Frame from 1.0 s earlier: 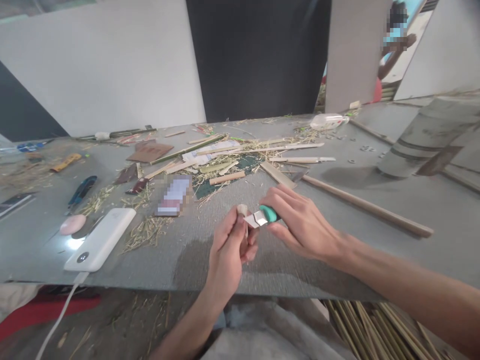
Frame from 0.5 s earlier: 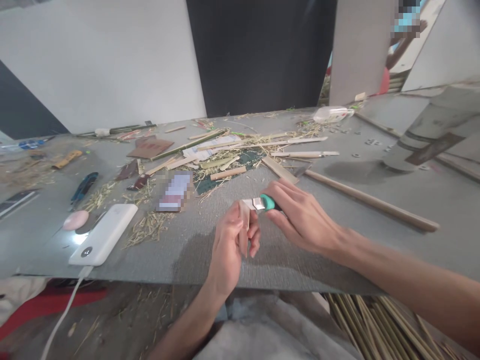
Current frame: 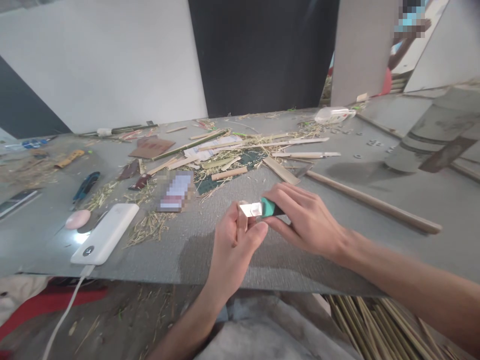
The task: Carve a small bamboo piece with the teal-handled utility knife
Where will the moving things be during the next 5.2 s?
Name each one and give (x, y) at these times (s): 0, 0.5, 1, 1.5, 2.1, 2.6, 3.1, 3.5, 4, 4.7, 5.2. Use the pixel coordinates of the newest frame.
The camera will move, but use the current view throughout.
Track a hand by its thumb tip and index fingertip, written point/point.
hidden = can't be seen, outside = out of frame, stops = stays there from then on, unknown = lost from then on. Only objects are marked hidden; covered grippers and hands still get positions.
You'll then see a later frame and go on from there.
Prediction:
teal-handled utility knife: (267, 207) (270, 213) (268, 217) (267, 214) (269, 204) (267, 211) (269, 205) (266, 211) (270, 210) (265, 217) (268, 214)
small bamboo piece: (241, 222) (243, 223) (244, 220) (242, 221) (237, 211) (238, 219) (238, 221) (237, 218) (239, 224) (237, 222) (235, 223)
left hand: (264, 219)/(257, 225) (270, 223)/(249, 234) (271, 222)/(250, 238) (267, 221)/(246, 240) (242, 209)/(245, 230) (257, 218)/(251, 228) (253, 216)/(237, 241) (257, 216)/(245, 231) (256, 220)/(236, 245) (254, 223)/(242, 240) (256, 225)/(235, 243)

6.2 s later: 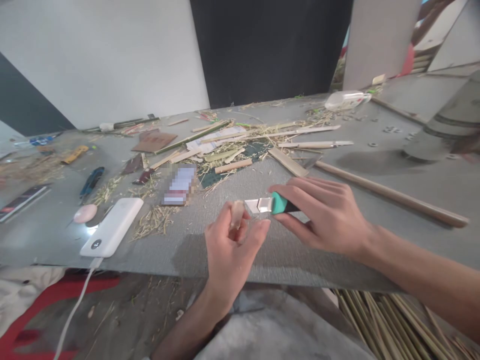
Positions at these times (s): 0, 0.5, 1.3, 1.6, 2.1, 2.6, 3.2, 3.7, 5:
teal-handled utility knife: (277, 204) (273, 211) (271, 218) (271, 216) (273, 214) (273, 216) (273, 225) (272, 225) (271, 221)
small bamboo piece: (237, 214) (241, 215) (242, 219) (243, 220) (240, 225) (243, 231) (245, 229) (242, 230) (239, 230)
left hand: (263, 220)/(245, 232) (259, 217)/(247, 234) (275, 229)/(248, 235) (268, 225)/(248, 236) (271, 225)/(241, 242) (269, 224)/(240, 247) (279, 233)/(242, 248) (273, 234)/(240, 251) (271, 233)/(238, 249)
right hand: (274, 214)/(273, 199) (270, 218)/(270, 204) (271, 230)/(269, 214) (270, 228)/(269, 213) (274, 227)/(269, 210) (274, 232)/(266, 212) (277, 241)/(264, 218) (275, 243)/(264, 220) (275, 237)/(264, 217)

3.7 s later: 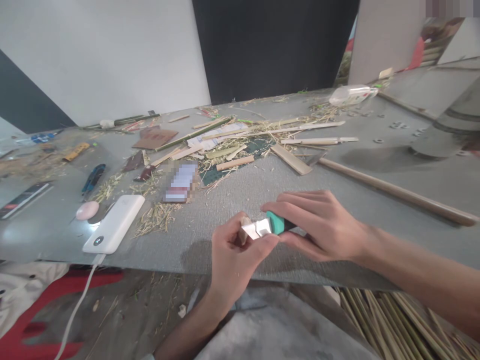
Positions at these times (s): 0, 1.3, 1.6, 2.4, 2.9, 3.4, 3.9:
left hand: (277, 231)/(242, 249) (274, 230)/(240, 247) (274, 231)/(240, 248) (275, 231)/(241, 249) (275, 227)/(245, 240) (271, 224)/(247, 240) (269, 222)/(245, 242)
right hand: (279, 241)/(267, 218) (278, 235)/(267, 214) (277, 239)/(265, 218) (278, 231)/(267, 210) (271, 233)/(265, 214) (269, 230)/(267, 213) (271, 227)/(269, 210)

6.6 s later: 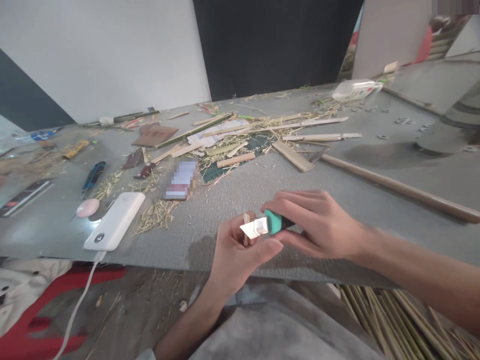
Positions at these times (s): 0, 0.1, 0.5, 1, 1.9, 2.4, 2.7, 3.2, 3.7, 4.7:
teal-handled utility knife: (273, 222) (273, 223) (272, 222) (277, 205) (280, 193) (278, 196) (275, 206) (273, 214) (272, 212) (273, 219)
small bamboo piece: (246, 227) (247, 227) (247, 226) (244, 227) (248, 211) (247, 211) (250, 228) (250, 217) (248, 215) (243, 218)
left hand: (283, 239)/(248, 245) (278, 237)/(248, 246) (271, 230)/(251, 247) (266, 226)/(247, 245) (253, 209)/(266, 218) (245, 207)/(263, 214) (252, 212)/(255, 219) (266, 221)/(255, 231) (262, 217)/(255, 238) (271, 225)/(250, 234)
right hand: (275, 241)/(267, 221) (275, 242)/(267, 220) (274, 236)/(267, 215) (276, 218)/(272, 204) (278, 203)/(278, 202) (277, 206)/(276, 202) (272, 217)/(271, 205) (272, 225)/(270, 212) (269, 223)/(272, 208) (272, 233)/(268, 215)

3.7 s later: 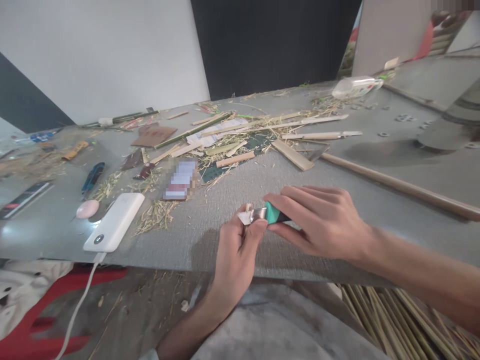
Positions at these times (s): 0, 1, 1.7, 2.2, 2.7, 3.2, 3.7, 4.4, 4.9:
teal-handled utility knife: (271, 212) (272, 219) (271, 214) (278, 191) (272, 206) (271, 221) (270, 222) (272, 222) (275, 216)
small bamboo piece: (247, 215) (243, 218) (243, 218) (246, 212) (243, 216) (244, 222) (244, 222) (246, 223) (243, 231)
left hand: (262, 217)/(255, 238) (271, 225)/(250, 234) (265, 218)/(249, 244) (246, 211)/(249, 235) (248, 215)/(254, 224) (271, 233)/(246, 239) (273, 233)/(244, 238) (274, 232)/(245, 245) (276, 233)/(243, 246)
right hand: (269, 223)/(271, 208) (271, 233)/(267, 215) (268, 224)/(272, 208) (275, 202)/(274, 195) (269, 218)/(266, 202) (272, 236)/(265, 215) (272, 238)/(264, 217) (274, 239)/(267, 215) (274, 232)/(270, 210)

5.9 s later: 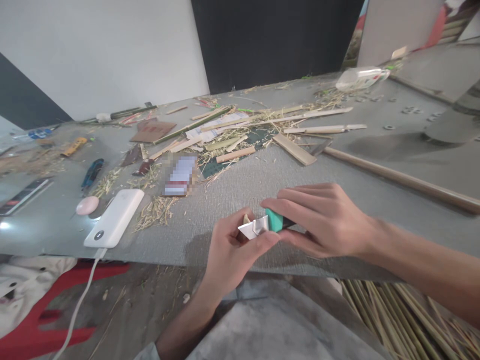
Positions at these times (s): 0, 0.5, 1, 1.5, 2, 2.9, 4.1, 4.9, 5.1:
small bamboo piece: (246, 223) (241, 227) (244, 223) (245, 225) (243, 227) (247, 232) (245, 231) (246, 239) (244, 235)
left hand: (283, 230)/(247, 244) (279, 229)/(243, 240) (281, 231)/(243, 242) (280, 231)/(242, 246) (280, 231)/(244, 245) (289, 239)/(244, 251) (288, 237)/(245, 249) (282, 236)/(242, 257) (285, 240)/(243, 252)
right hand: (277, 235)/(267, 215) (277, 232)/(270, 211) (279, 237)/(268, 216) (279, 238)/(268, 216) (279, 237)/(268, 215) (281, 249)/(267, 223) (280, 245)/(267, 223) (282, 240)/(270, 217) (283, 250)/(269, 226)

